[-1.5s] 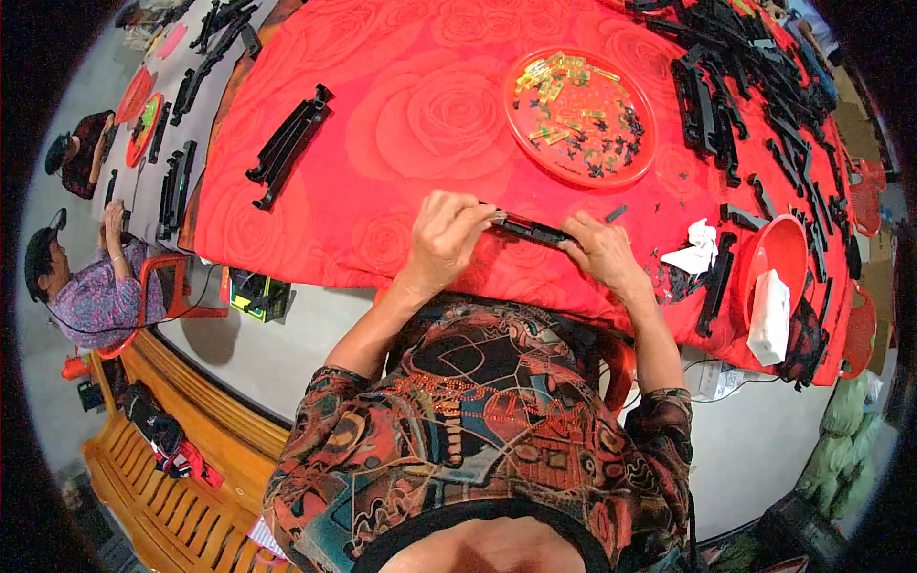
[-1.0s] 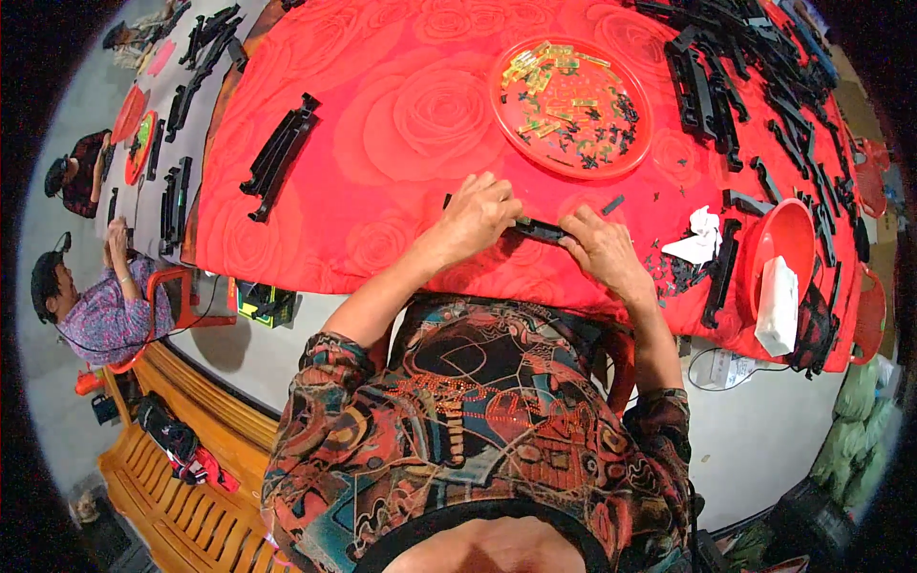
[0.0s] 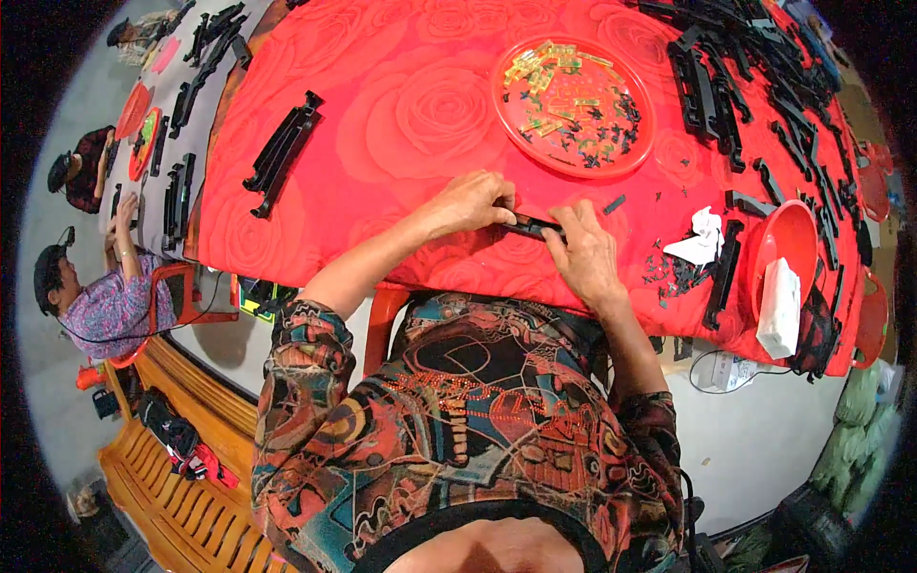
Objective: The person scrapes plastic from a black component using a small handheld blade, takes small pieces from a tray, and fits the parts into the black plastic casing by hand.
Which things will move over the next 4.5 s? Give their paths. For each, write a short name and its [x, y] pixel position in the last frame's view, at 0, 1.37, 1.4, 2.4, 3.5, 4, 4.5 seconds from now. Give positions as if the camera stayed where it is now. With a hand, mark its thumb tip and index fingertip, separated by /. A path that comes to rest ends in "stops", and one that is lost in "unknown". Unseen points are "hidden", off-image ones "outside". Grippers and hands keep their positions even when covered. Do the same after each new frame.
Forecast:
long black plastic casing: [527, 225] [539, 264] [539, 264] [534, 245] [544, 245] stops
left hand: [510, 221]/[504, 205] [521, 261]/[518, 244] [522, 263]/[518, 245] [525, 251]/[518, 233] [528, 244]/[521, 233] [530, 242]/[527, 235] [516, 255]/[526, 242]
right hand: [549, 232]/[554, 217] [547, 268]/[537, 248] [547, 269]/[537, 249] [541, 251]/[546, 229] [603, 217]/[589, 206] [582, 216]/[566, 211] [582, 218]/[567, 212]

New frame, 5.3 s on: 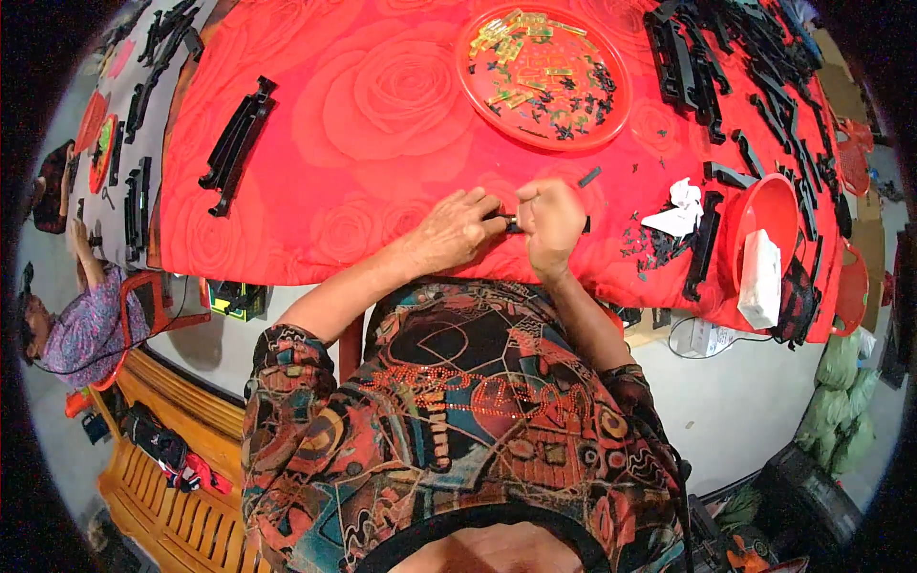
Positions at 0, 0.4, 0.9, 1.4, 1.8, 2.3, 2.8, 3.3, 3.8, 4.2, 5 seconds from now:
small flat dark blade: [589, 178] [589, 178] [589, 178] [589, 178] [586, 187] [582, 199] [557, 219] [551, 220] [551, 223] [546, 224] hidden
thin metal pick tool: [519, 221] [551, 221] [535, 220] [569, 215] [594, 212] [622, 209] [599, 227] [595, 231] [593, 230] [590, 233] [528, 226]
left hand: [489, 238]/[503, 225] [481, 235]/[497, 225] [491, 233]/[505, 223] [481, 238]/[494, 214] [468, 235]/[473, 216] [468, 237]/[470, 224] [477, 238]/[499, 226] [485, 234]/[519, 220] [487, 240]/[524, 224] [484, 241]/[511, 224] [487, 242]/[498, 228]
right hand: [542, 198]/[524, 191] [586, 197]/[570, 191] [557, 196]/[539, 191] [613, 161]/[617, 156] [591, 178]/[608, 179] [595, 195]/[601, 194] [569, 214]/[575, 213] [567, 214]/[572, 223] [565, 214]/[570, 222] [564, 217]/[571, 225] [587, 189]/[545, 206]

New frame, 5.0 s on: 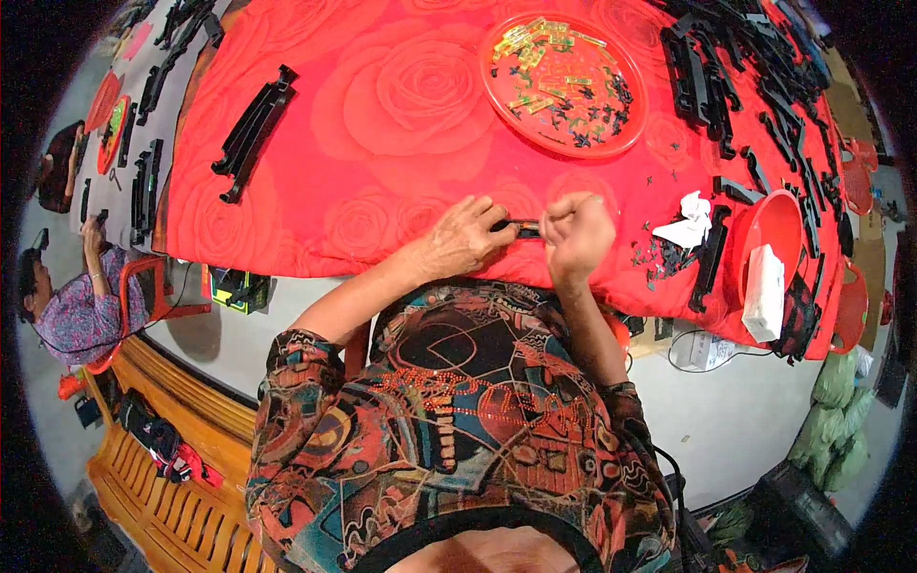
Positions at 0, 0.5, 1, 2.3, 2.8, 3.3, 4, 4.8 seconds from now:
small flat dark blade: hidden hidden hidden [557, 227] [542, 227] [527, 226] stops
thin metal pick tool: [543, 229] [522, 229] [521, 227] hidden hidden hidden hidden hidden
left hand: [498, 244]/[510, 231] [504, 246]/[511, 233] [505, 251]/[514, 238] [499, 244]/[508, 235] [481, 239]/[482, 203] [482, 243]/[486, 209] [481, 238]/[486, 212] [495, 238]/[510, 225]
right hand: [602, 195]/[560, 210] [564, 192]/[531, 212] [553, 198]/[533, 223] [576, 232]/[584, 225] [557, 226]/[568, 232] [543, 222]/[556, 231] stops

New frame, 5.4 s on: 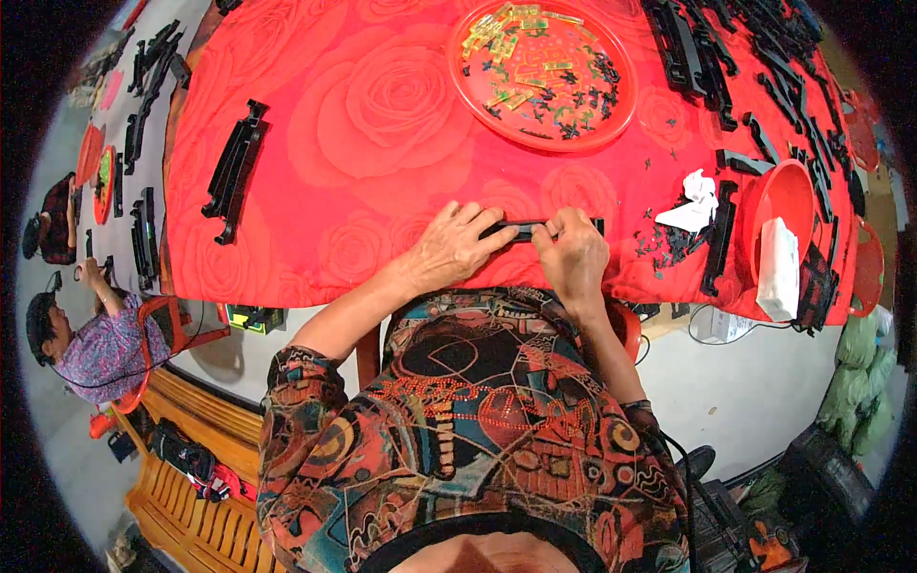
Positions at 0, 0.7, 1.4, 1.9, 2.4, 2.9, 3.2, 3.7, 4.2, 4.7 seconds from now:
small flat dark blade: [527, 229] [526, 234] [529, 234] [527, 228] [560, 224] [602, 200] [599, 202] [534, 226] [529, 219] [529, 217]
left hand: [492, 247]/[512, 228] [490, 247]/[519, 232] [489, 248]/[520, 233] [487, 244]/[494, 231] [489, 243]/[513, 226] [492, 244]/[513, 227] [495, 244]/[510, 225] [491, 244]/[499, 227] [492, 240]/[489, 228] [494, 240]/[488, 227]
right hand: [539, 228]/[557, 230] [536, 233]/[551, 237] [545, 232]/[557, 239] [546, 227]/[557, 234] [576, 219]/[586, 233] [616, 194]/[624, 212] [612, 198]/[623, 215] [552, 221]/[563, 232] [546, 216]/[556, 228] [545, 210]/[557, 223]

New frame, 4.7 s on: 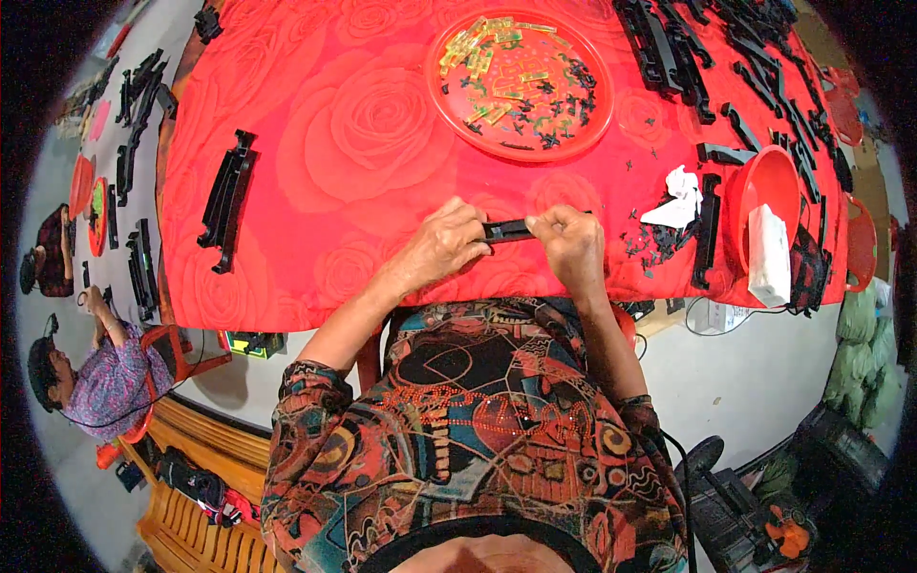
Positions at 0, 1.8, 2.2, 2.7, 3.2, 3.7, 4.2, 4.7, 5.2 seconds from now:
small flat dark blade: [516, 226] [513, 230] [516, 228] [552, 224] [521, 226] [508, 226] [512, 223] [564, 218] [516, 221]
left hand: [484, 252]/[476, 240] [485, 245]/[501, 234] [492, 243]/[501, 232] [494, 241]/[503, 229] [494, 241]/[501, 229] [486, 233]/[476, 221] [498, 223]/[487, 216] stops
right hand: [530, 219]/[543, 230] [526, 225]/[544, 232] [532, 220]/[547, 225] [561, 214]/[572, 224] [542, 241]/[535, 226] [532, 244]/[520, 222] [535, 240]/[528, 213] [579, 201]/[578, 203] [529, 217]/[544, 224]

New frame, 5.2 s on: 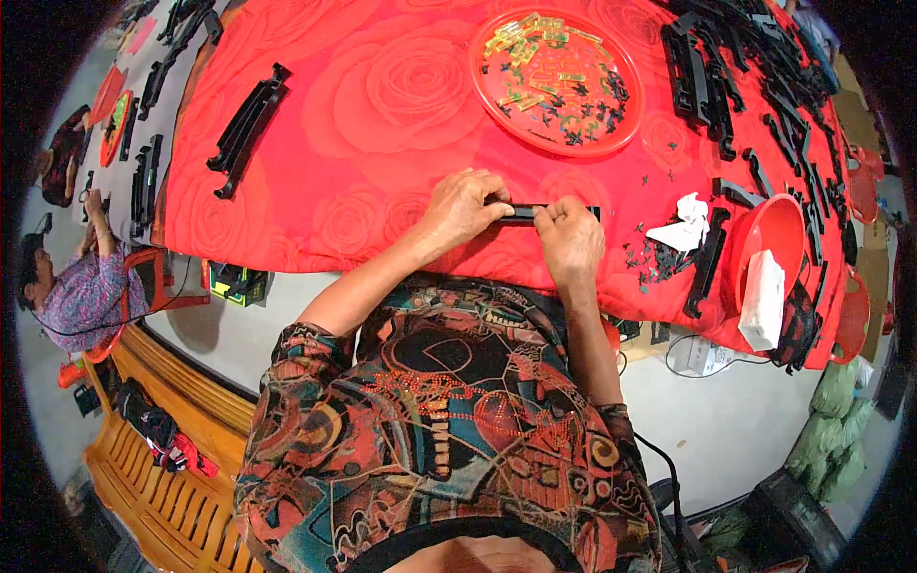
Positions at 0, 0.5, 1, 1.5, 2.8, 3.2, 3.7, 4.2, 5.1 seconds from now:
long black plastic casing: [523, 215] [521, 215] [527, 214] [529, 216] [533, 213] [535, 214] [524, 218] [513, 230] [521, 236]
small flat dark blade: [524, 212] [572, 215] [576, 214] [562, 218] [576, 219] [574, 219] [615, 236] [588, 232] [559, 241]
left hand: [508, 211]/[498, 202] [481, 212]/[473, 198] [501, 225]/[505, 207] [509, 232]/[531, 214] [509, 239]/[536, 214] [513, 235]/[538, 214] [531, 220]/[543, 214] [493, 241]/[493, 218] [497, 242]/[522, 238]
right hand: [538, 210]/[552, 221] [590, 210]/[593, 226] [592, 210]/[595, 228] [580, 218]/[584, 233] [595, 218]/[593, 233] [595, 220]/[593, 236] [635, 241]/[634, 254] [609, 234]/[608, 249] [580, 238]/[582, 254]

